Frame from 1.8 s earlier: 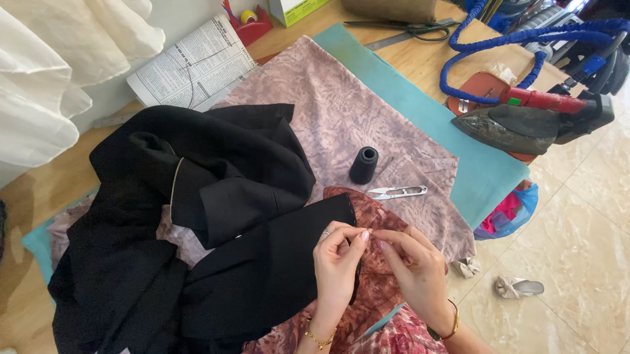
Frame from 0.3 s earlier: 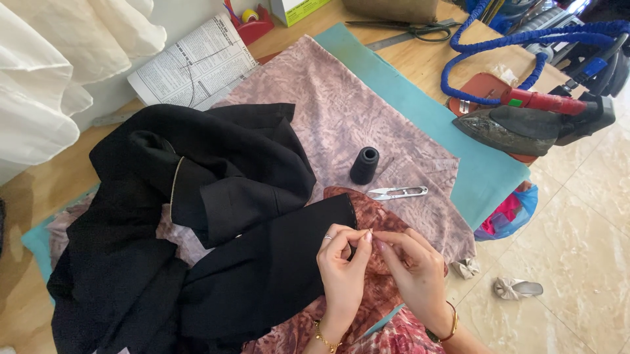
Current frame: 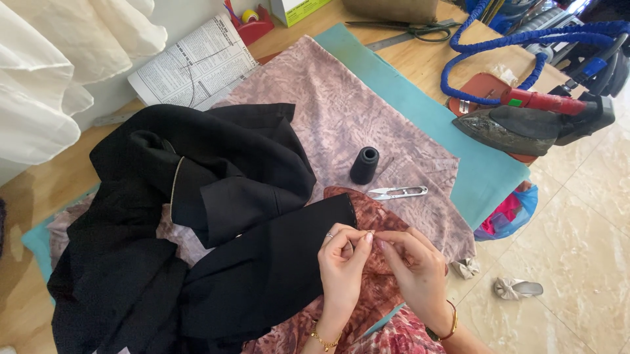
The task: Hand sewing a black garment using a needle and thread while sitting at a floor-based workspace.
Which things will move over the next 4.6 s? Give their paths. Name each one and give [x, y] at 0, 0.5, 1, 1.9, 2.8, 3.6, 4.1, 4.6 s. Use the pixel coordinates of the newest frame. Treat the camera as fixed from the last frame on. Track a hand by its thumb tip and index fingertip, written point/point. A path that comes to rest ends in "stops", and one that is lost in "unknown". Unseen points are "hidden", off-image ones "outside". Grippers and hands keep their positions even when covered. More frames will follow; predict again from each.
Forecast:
sewing needle with black thread: [372, 233] [374, 234] [371, 220] [376, 212] [375, 223] [392, 236] [386, 236] [375, 237]
left hand: [370, 236]/[369, 240] [372, 231]/[368, 237] [355, 226]/[364, 223] [371, 255]/[365, 214] [382, 257]/[369, 206] [381, 244]/[386, 239] [375, 242]/[376, 242] [369, 238]/[372, 239]
right hand: [385, 246]/[382, 234] [380, 245]/[381, 238] [389, 228]/[386, 223] [386, 217]/[374, 209] [375, 239]/[372, 241] [429, 210]/[426, 218] [435, 200]/[428, 209] [381, 252]/[393, 241]

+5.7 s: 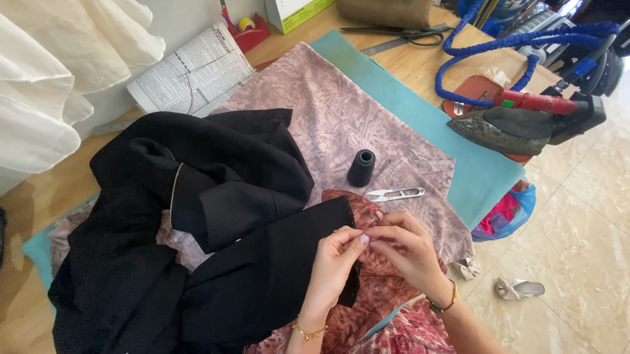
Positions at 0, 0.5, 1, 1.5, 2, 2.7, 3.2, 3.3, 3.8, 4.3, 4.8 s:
sewing needle with black thread: [368, 236] [375, 236] [378, 236] [380, 235] [372, 228] [373, 229] [369, 223] [369, 224] [372, 227] [370, 231] [364, 221]
left hand: [367, 238]/[374, 241] [369, 241]/[372, 241] [370, 244]/[372, 239] [376, 242]/[375, 241] [364, 233]/[366, 227] [367, 236]/[369, 233] [362, 231]/[366, 229] [363, 230]/[366, 227] [368, 233]/[368, 228] [366, 227]/[375, 208] [331, 227]/[334, 235]
right hand: [373, 246]/[371, 231] [383, 237]/[385, 236] [387, 234]/[391, 234] [388, 225]/[394, 228] [402, 228]/[390, 219] [427, 205]/[420, 209] [394, 237]/[385, 236] [377, 245]/[371, 237] [379, 234]/[373, 228] [378, 240]/[374, 237] [381, 232]/[379, 235]

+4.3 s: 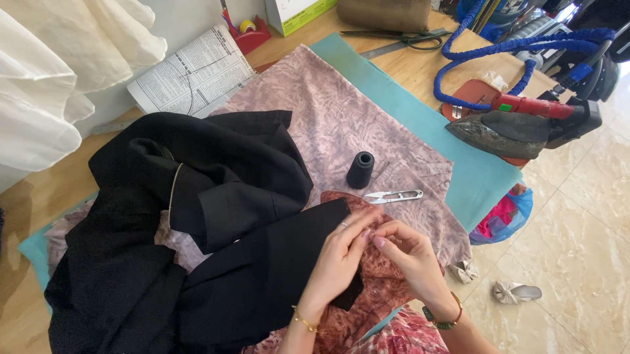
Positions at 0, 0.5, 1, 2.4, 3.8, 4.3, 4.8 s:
left hand: [370, 228]/[379, 209] [334, 228]/[337, 235] [319, 218]/[330, 223] [331, 218]/[341, 229] [304, 261]/[299, 247] [308, 261]/[306, 243] [312, 255]/[310, 236]
right hand: [380, 241]/[376, 238] [384, 234]/[381, 237] [374, 242]/[376, 245] [393, 228]/[392, 219] [358, 230]/[360, 220] [371, 223]/[373, 219] [335, 246]/[329, 226]

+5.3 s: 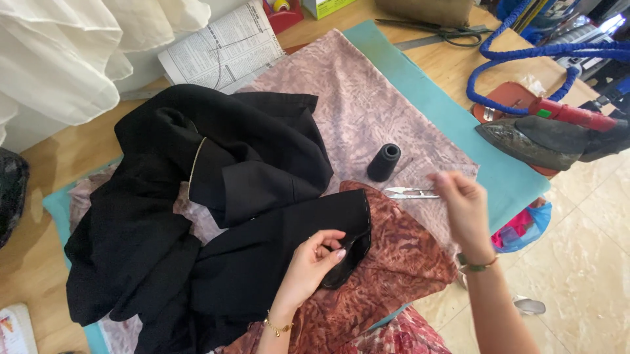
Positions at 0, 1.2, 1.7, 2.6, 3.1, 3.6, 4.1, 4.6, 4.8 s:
black garment: [219, 204] [224, 203] [224, 202] [223, 203] [224, 202] [228, 200] [250, 199] stops
sewing needle with black thread: hidden hidden hidden hidden hidden hidden [425, 198] [356, 192] [313, 173]
left hand: [342, 253]/[343, 238] [334, 241]/[344, 230] [336, 242]/[346, 230] [345, 241]/[350, 225] [344, 238]/[350, 222] [346, 235]/[351, 220] [415, 218]/[410, 190] [341, 188]/[348, 197] [300, 164]/[302, 171]
right hand: [438, 179]/[428, 181] [357, 232]/[358, 226] [467, 168]/[465, 169] [393, 209]/[388, 213] [445, 187]/[446, 202] [398, 211]/[390, 202] [449, 201]/[441, 200] [552, 172]/[547, 170] [594, 182]/[589, 179]

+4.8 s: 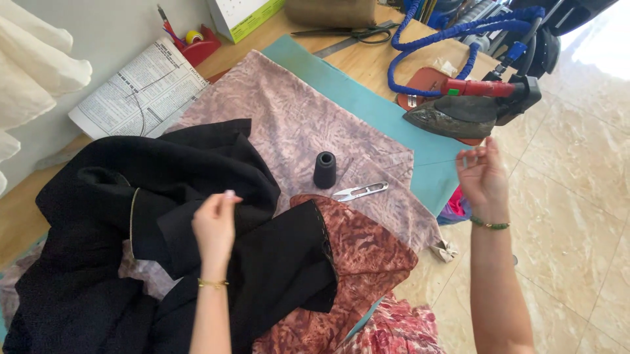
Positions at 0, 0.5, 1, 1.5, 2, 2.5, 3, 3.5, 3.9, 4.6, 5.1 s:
black garment: [164, 252] [164, 252] [164, 252] [164, 252] [164, 252] [164, 252] [139, 260] [135, 263] [132, 264] [138, 264] [138, 265]
sewing needle with black thread: [246, 198] [204, 180] [468, 146] [401, 159] [340, 145] [301, 203] hidden hidden hidden [303, 253] [308, 249]
left hand: [229, 192]/[235, 198] [188, 171]/[193, 181] [402, 152]/[399, 135] [394, 148]/[392, 149] [331, 139]/[333, 138] [292, 203]/[296, 199] [348, 303]/[345, 300] [332, 282]/[328, 276] [304, 275]/[301, 269] [298, 260]/[298, 258] [306, 255]/[305, 254]
right hand: [492, 141]/[488, 140] [523, 145]/[520, 144] [494, 126]/[487, 120] [420, 174]/[400, 169] [414, 178]/[411, 178] [362, 211]/[356, 202] [319, 253]/[312, 246] [337, 218]/[336, 218] [331, 235]/[325, 244] [332, 234]/[331, 239] [372, 202]/[368, 211]

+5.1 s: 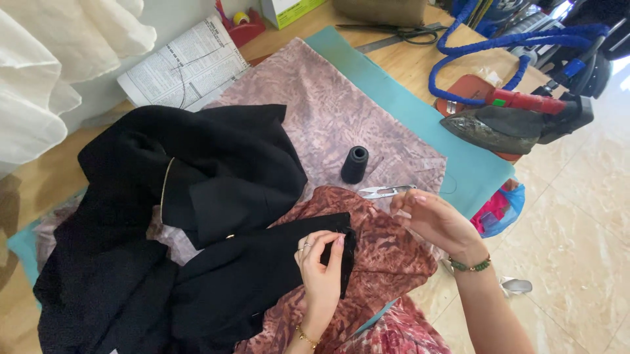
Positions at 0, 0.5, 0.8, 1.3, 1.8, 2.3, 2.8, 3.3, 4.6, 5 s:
silver thread snips: [387, 191] [387, 191] [387, 191] [387, 191] [387, 191] [387, 191] [387, 191] [383, 191] [379, 216] [375, 209]
sewing needle with black thread: [345, 234] [365, 215] [362, 212] [343, 210] [352, 210] [391, 217] [391, 210] [372, 210] [373, 217] [363, 215]
left hand: [341, 240]/[340, 238] [357, 217]/[357, 213] [354, 216]/[355, 211] [336, 214]/[334, 213] [345, 214]/[344, 211] [381, 225]/[384, 222] [387, 218]/[391, 216] [367, 214]/[373, 211] [368, 220]/[372, 217] [360, 218]/[365, 215]
right hand: [417, 197]/[411, 205] [377, 222]/[370, 208] [377, 216]/[373, 211] [362, 219]/[357, 213] [374, 220]/[370, 224] [411, 207]/[411, 215] [398, 207]/[399, 208] [395, 196]/[389, 190] [387, 221]/[390, 239] [382, 220]/[383, 205]

